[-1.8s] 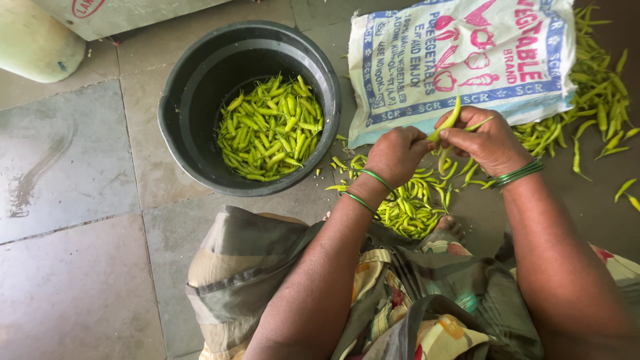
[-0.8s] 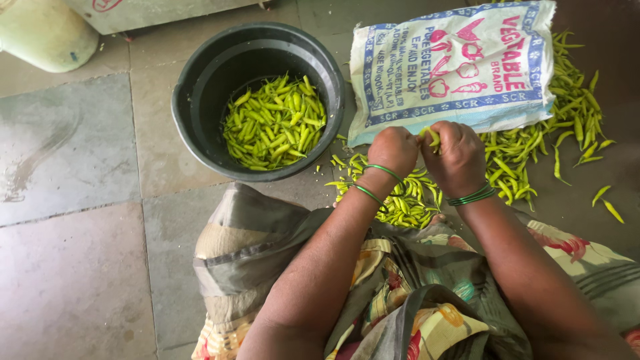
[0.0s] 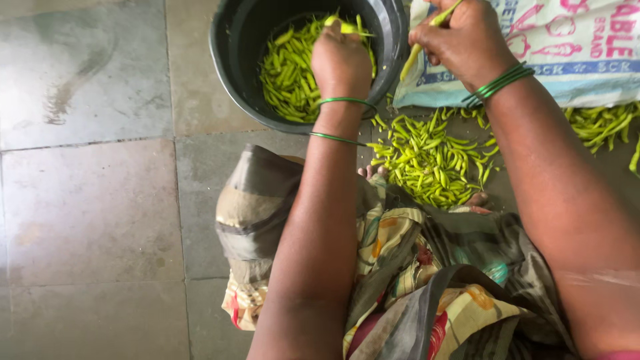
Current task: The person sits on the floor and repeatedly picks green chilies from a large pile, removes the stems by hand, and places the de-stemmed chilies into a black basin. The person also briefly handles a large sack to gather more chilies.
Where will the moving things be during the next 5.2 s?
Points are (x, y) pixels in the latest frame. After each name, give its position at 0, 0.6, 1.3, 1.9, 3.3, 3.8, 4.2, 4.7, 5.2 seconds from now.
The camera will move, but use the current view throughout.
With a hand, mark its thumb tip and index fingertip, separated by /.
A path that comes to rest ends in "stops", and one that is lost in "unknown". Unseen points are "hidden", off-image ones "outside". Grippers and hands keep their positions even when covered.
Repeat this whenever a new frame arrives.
green chili: hidden hidden (450, 125) (458, 80) hidden hidden hidden hidden hidden
green chili: hidden hidden hidden hidden hidden (422, 76) (464, 63) (473, 78) hidden
left hand: (352, 33)/(343, 19) (395, 34)/(396, 30) (398, 52)/(400, 57) (440, 88)/(437, 83) (408, 149)/(399, 151) (409, 113)/(403, 113) (439, 84)/(434, 86) (429, 101)/(427, 99) (424, 114)/(418, 119)
right hand: (420, 37)/(422, 24) (403, 157)/(400, 152) (436, 117)/(437, 116) (468, 55)/(465, 67) (372, 104)/(370, 94) (415, 94)/(414, 84) (460, 78)/(455, 67) (470, 76)/(471, 70) (535, 137)/(535, 143)

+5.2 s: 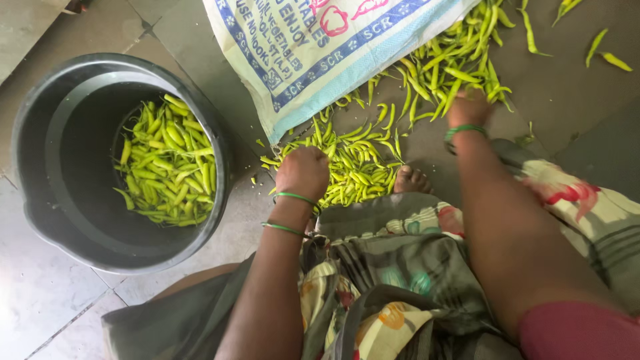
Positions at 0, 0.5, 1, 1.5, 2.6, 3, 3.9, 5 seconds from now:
handful of green chilies: (452, 78) (419, 93) (381, 120) hidden hidden hidden hidden hidden
plump green chili: hidden hidden (395, 97) (339, 115) (223, 178) hidden hidden hidden
left hand: (323, 158)/(322, 161) (339, 177)/(326, 174) (341, 166)/(333, 165) (340, 142)/(346, 139) (336, 163)/(334, 163) (329, 158)/(330, 146) (291, 122)/(299, 125) (206, 123)/(196, 134)
right hand: (461, 88)/(464, 93) (421, 105)/(439, 91) (406, 115)/(406, 115) (355, 151)/(358, 153) (267, 103)/(275, 101) (402, 110)/(398, 99) (319, 134)/(313, 145) (306, 129)/(310, 137)

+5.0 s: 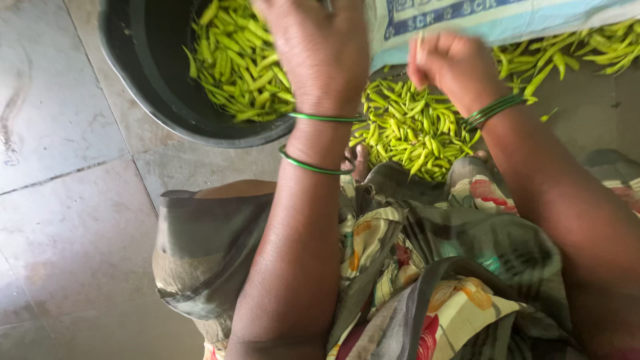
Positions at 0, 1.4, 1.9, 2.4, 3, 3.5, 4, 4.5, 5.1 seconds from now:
green chili: hidden hidden hidden hidden hidden (494, 84) (485, 81) (490, 54) hidden
left hand: outside (446, 93)/(446, 86) (444, 60)/(432, 59) (424, 98)/(423, 79) (439, 103)/(432, 78) (445, 98)/(440, 75) (466, 103)/(451, 108) (418, 95)/(402, 103) (428, 117)/(409, 111)
right hand: (416, 54)/(415, 65) (480, 43)/(480, 35) outside (517, 16)/(522, 11) (474, 138)/(486, 133) (527, 78)/(520, 84) (520, 68)/(506, 74) (491, 72)/(493, 49) (467, 128)/(474, 124)

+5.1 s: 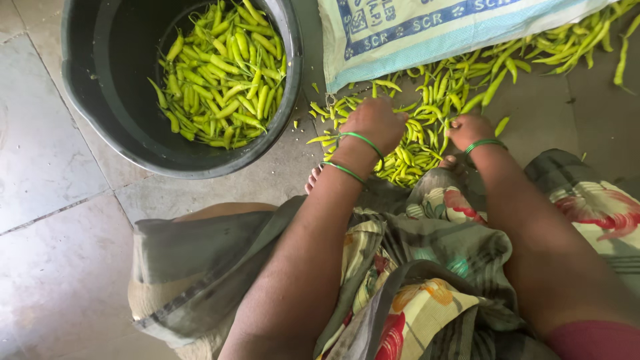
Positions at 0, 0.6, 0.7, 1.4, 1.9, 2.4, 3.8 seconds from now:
long green chili: hidden (437, 84) (438, 75) (439, 53) (277, 91) hidden hidden
left hand: (406, 116)/(388, 112) (409, 108)/(402, 107) (413, 102)/(409, 105) (408, 85)/(404, 92) (390, 100)/(384, 95) (408, 105)/(397, 97) (375, 67)/(373, 59)
right hand: (448, 129)/(455, 125) (449, 84)/(445, 77) (451, 78)/(443, 68) (434, 69)/(434, 57) (422, 46)/(423, 42) (444, 124)/(443, 116) (394, 105)/(383, 97)

